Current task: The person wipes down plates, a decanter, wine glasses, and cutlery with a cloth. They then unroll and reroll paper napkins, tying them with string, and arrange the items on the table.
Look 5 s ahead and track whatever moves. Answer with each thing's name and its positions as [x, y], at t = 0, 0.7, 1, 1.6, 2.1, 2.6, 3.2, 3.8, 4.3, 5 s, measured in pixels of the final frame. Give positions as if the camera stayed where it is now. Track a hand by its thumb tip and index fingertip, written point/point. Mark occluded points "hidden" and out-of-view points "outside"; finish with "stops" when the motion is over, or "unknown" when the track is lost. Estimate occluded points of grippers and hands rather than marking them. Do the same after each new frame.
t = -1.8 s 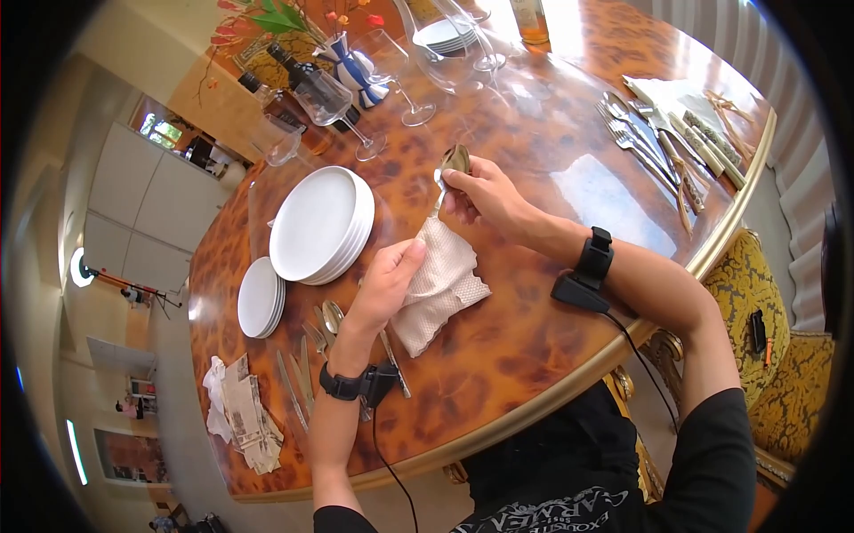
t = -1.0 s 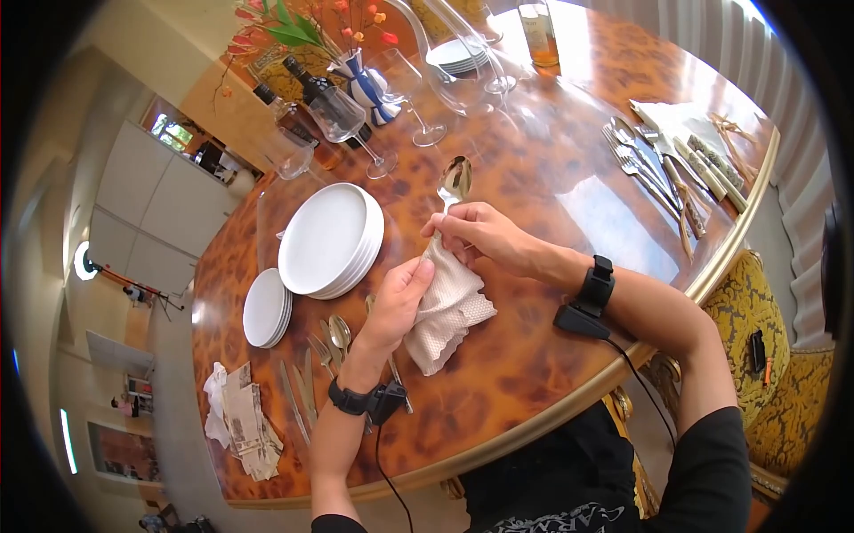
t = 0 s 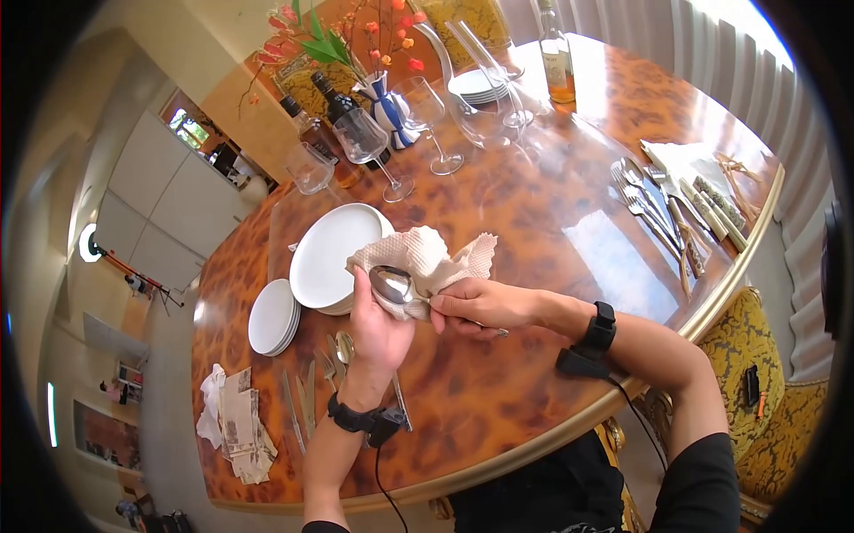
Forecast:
beige waffle cloth: [424, 261] [403, 270] [406, 269] [419, 276] [415, 267] [421, 259] [348, 261] [279, 370] [271, 373] [264, 375]
silver spoon: [424, 300] [427, 268] [417, 292] [422, 276] [411, 279] [417, 276] [388, 277] [405, 307] [428, 299] [420, 297]
left hand: [353, 263]/[392, 236] [361, 266]/[388, 240] [354, 266]/[369, 242] [381, 261]/[397, 248] [392, 267]/[384, 250] [336, 245]/[374, 241] [244, 230]/[283, 235] [216, 354]/[228, 365] [233, 379]/[232, 365] [233, 377]/[232, 368]
right hand: [435, 304]/[446, 332] [436, 286]/[442, 303] [431, 300]/[440, 311] [437, 293]/[445, 305] [440, 294]/[443, 298] [440, 291]/[440, 293] [434, 290]/[427, 282] [439, 312]/[442, 322] [451, 310]/[453, 318] [436, 310]/[440, 317]

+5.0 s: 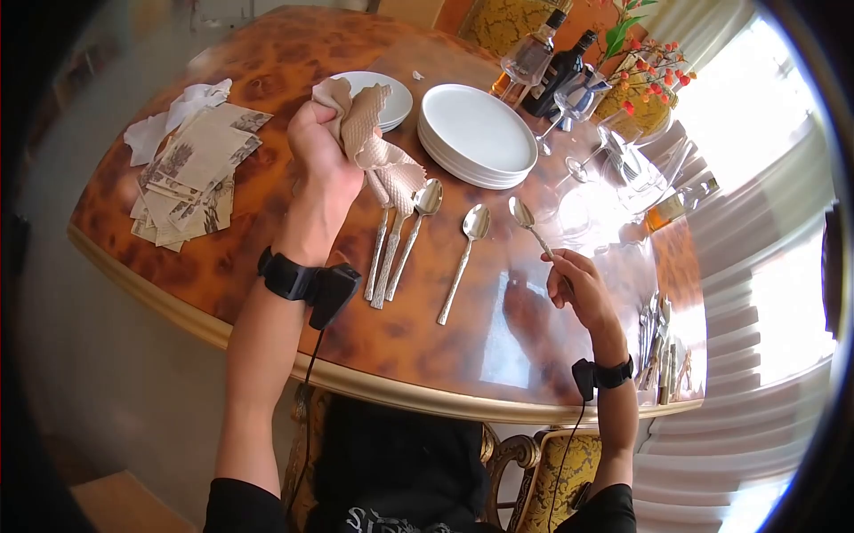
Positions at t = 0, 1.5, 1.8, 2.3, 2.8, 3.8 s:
beige waffle cloth: [370, 140] [464, 204] [547, 207] [529, 205] [525, 213] [527, 218]
silver spoon: [535, 232] hidden hidden [433, 225] stops
left hand: [328, 102]/[342, 93] [519, 212]/[527, 186] [598, 259]/[608, 238] [617, 312]/[633, 295] [585, 325]/[626, 303] [584, 329]/[618, 301]
right hand: [558, 256]/[545, 261] [543, 284]/[519, 247] [587, 249]/[570, 245] [595, 238]/[577, 236] [583, 243]/[571, 238] [578, 248]/[569, 240]

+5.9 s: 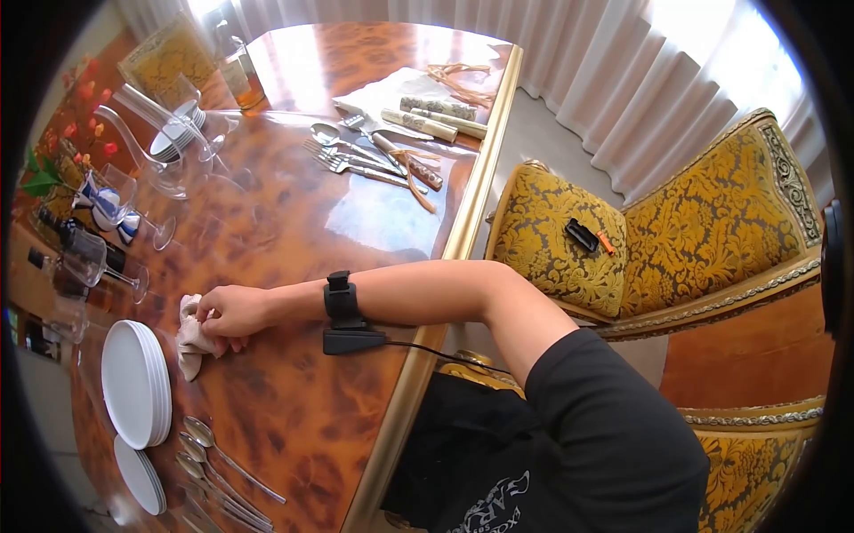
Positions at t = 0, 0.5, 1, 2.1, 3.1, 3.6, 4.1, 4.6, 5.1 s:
beige waffle cloth: hidden [207, 326] [207, 326] [127, 370] [124, 405] [60, 431] hidden [86, 481] hidden
silver fork: [360, 172] hidden hidden [95, 377] [46, 309] hidden hidden hidden [124, 525]

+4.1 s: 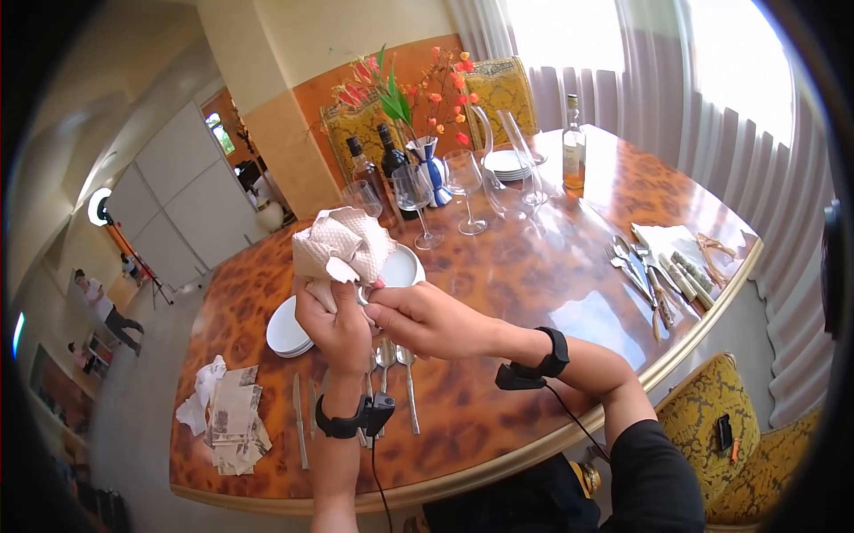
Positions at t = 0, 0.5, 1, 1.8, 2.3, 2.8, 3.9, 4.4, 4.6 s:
beige waffle cloth: [343, 248] [337, 279] [371, 266] [369, 353] [369, 388] [368, 382] [431, 303] [445, 306] [424, 300]
silver fork: [363, 290] [359, 309] [394, 326] [608, 294] [458, 347] [455, 378] stops
silver fork: [631, 278] [631, 278] [631, 278] [631, 278] [631, 278] [631, 278] [445, 272] [437, 220] [437, 219]
left hand: [337, 269]/[341, 271] [299, 280]/[316, 247] [380, 280]/[369, 264] [377, 366]/[384, 349] [350, 343]/[356, 334] [358, 378]/[351, 377] [399, 274]/[415, 266] [432, 280]/[430, 271] [418, 268]/[421, 280]
right hand: [374, 314]/[386, 331] [374, 311]/[392, 328] [405, 329]/[406, 342] [606, 284]/[605, 293] [456, 338]/[470, 342] [464, 362]/[479, 367] [433, 270]/[445, 284] [419, 243]/[426, 255] [410, 239]/[421, 255]

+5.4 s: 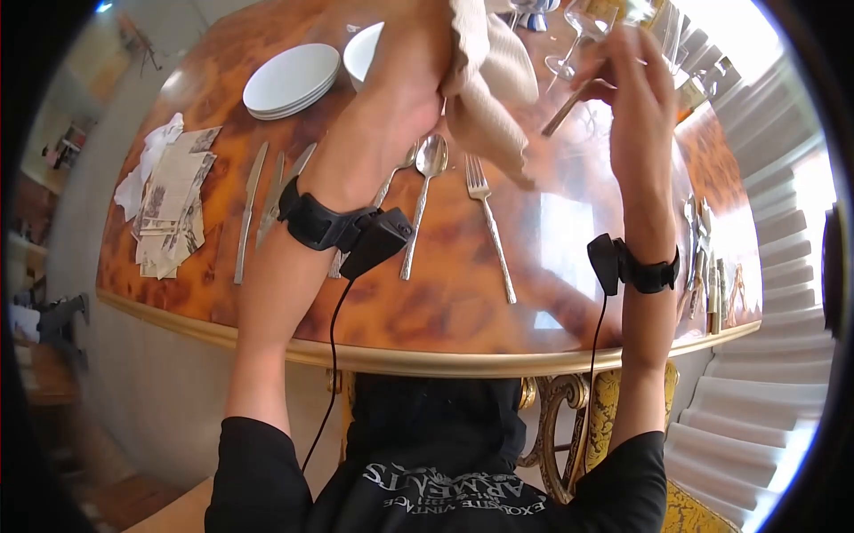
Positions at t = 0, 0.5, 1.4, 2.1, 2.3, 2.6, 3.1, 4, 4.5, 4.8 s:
beige waffle cloth: [487, 87] [512, 71] [570, 155] [510, 146] [540, 218] [538, 237] [528, 245] [442, 181] [417, 184] [434, 185]
silver fork: [587, 83] [517, 150] [594, 282] [613, 204] [617, 179] [617, 193] [560, 177] [469, 160] [540, 193] [530, 220]
left hand: outside/[488, 17] outside [573, 115]/[569, 106] [495, 138]/[499, 165] [548, 191]/[549, 211] [554, 205]/[539, 246] [523, 226]/[536, 231] [424, 166]/[440, 162] [367, 124]/[404, 120] [412, 128]/[431, 119]
right hand: [644, 45]/[618, 43] [503, 81]/[489, 127] [562, 198]/[546, 220] [537, 208]/[531, 213] [567, 181]/[561, 179] [598, 184]/[593, 172] [595, 182]/[581, 170] [482, 184]/[490, 184] [541, 191]/[539, 210] [525, 196]/[538, 210]

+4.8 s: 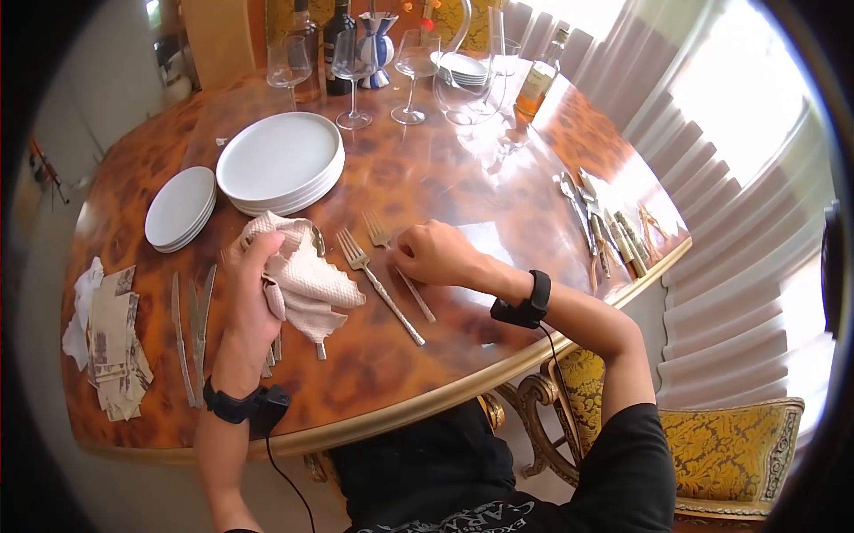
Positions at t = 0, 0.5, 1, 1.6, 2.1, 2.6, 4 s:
beige waffle cloth: [304, 276] [348, 138] [328, 122] [367, 206] [386, 255] [353, 284] [394, 348]
silver spoon: [575, 207] [571, 196] [511, 130] [424, 85] [438, 120] [502, 154] hidden
left hand: [274, 236]/[288, 222] [306, 90]/[325, 76] [283, 81]/[297, 67] [377, 148]/[380, 157] [387, 190]/[408, 213] [340, 227]/[349, 232] [397, 335]/[381, 323]
right hand: [397, 249]/[415, 256] [573, 207]/[572, 203] [502, 121]/[509, 143] [398, 97]/[389, 115] [424, 122]/[402, 157] [489, 150]/[465, 184] [426, 330]/[435, 328]

